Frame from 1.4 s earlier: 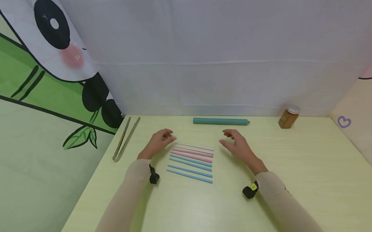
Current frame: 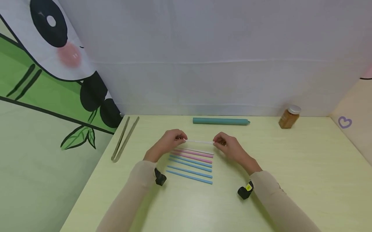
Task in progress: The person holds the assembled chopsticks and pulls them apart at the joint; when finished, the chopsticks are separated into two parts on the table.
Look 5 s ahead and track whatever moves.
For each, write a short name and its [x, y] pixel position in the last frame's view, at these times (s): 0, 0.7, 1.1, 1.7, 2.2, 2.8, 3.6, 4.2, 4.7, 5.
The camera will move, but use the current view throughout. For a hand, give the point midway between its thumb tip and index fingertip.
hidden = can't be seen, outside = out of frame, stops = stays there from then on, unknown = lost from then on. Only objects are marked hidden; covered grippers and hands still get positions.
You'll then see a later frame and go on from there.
white chopstick half: [189, 140] [196, 143] [196, 142] [157, 135] [193, 134] [227, 140] [233, 140] stops
white chopstick half: [209, 142] [214, 144] [215, 143] [261, 138] [267, 138] [261, 140] [255, 140] stops
left hand: [181, 140] [195, 144] [195, 143] [159, 134] [193, 134] [224, 139] [229, 139] [229, 139] [212, 130] [193, 131]
right hand: [208, 143] [201, 145] [204, 144] [246, 137] [257, 138] [251, 140] [245, 139] [246, 139] [245, 135] [232, 135]

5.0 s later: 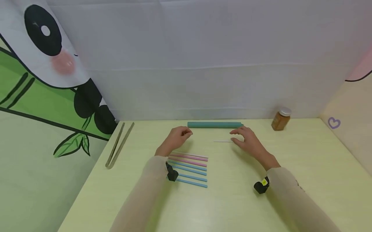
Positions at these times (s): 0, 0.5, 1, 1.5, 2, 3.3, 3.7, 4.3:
white chopstick half: [180, 153] [180, 153] [180, 153] [181, 150] [185, 150] [191, 147] [184, 143] [174, 140]
white chopstick half: [198, 156] [198, 156] [198, 156] [199, 155] [204, 151] [210, 149] [241, 144] [258, 148]
left hand: [187, 134] [172, 149] [173, 151] [173, 148] [179, 150] [192, 147] unknown
right hand: [226, 136] [205, 153] [202, 157] [202, 156] [201, 151] [200, 148] [226, 142] [248, 147]

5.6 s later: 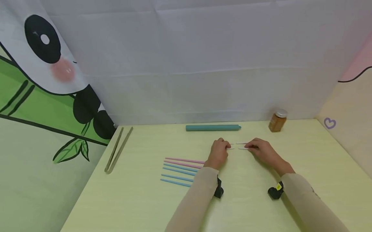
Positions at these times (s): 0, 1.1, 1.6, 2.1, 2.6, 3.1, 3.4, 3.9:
pink chopstick half: [175, 159] [175, 159] [175, 159] [175, 159] [177, 162] [182, 157] [181, 156] hidden
pink chopstick half: [195, 161] [195, 161] [195, 161] [195, 161] [198, 162] [204, 155] [204, 154] hidden
left hand: [222, 148] [214, 139] [182, 146] [174, 157] [175, 158] [183, 155] [186, 154] unknown
right hand: [241, 148] [234, 144] [214, 150] [199, 158] [197, 161] [194, 156] [194, 155] unknown

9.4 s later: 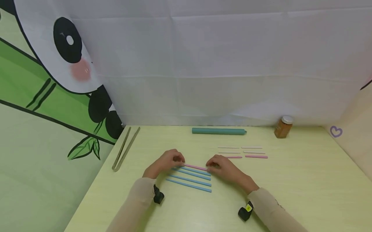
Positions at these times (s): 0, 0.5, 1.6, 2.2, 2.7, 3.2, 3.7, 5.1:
pink chopstick half: [184, 165] [184, 164] [197, 158] [199, 156] [199, 155] [200, 155] [168, 147] [232, 161]
pink chopstick half: [201, 168] [203, 168] [215, 161] [216, 160] [217, 160] [219, 160] [248, 157] [258, 161]
left hand: [179, 163] [180, 163] [197, 159] [199, 157] [199, 156] [200, 156] [168, 147] [228, 160]
right hand: [202, 167] [202, 169] [203, 161] [205, 159] [206, 159] [208, 159] [236, 155] [249, 160]

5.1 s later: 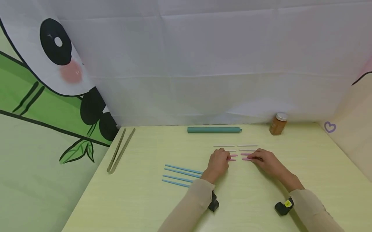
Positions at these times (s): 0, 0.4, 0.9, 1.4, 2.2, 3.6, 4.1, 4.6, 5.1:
blue chopstick half: [175, 167] [175, 167] [175, 167] [175, 167] [174, 171] [182, 167] [164, 158] [193, 166] [221, 169]
blue chopstick half: [195, 171] [195, 171] [195, 171] [195, 171] [197, 172] [207, 166] [230, 162] [251, 162] [256, 166]
left hand: [223, 160] [225, 159] [217, 151] [182, 153] [176, 168] [188, 162] [170, 155] [196, 161] [218, 165]
right hand: [244, 159] [244, 159] [242, 157] [226, 160] [198, 173] [198, 165] [219, 162] [243, 162] [248, 165]

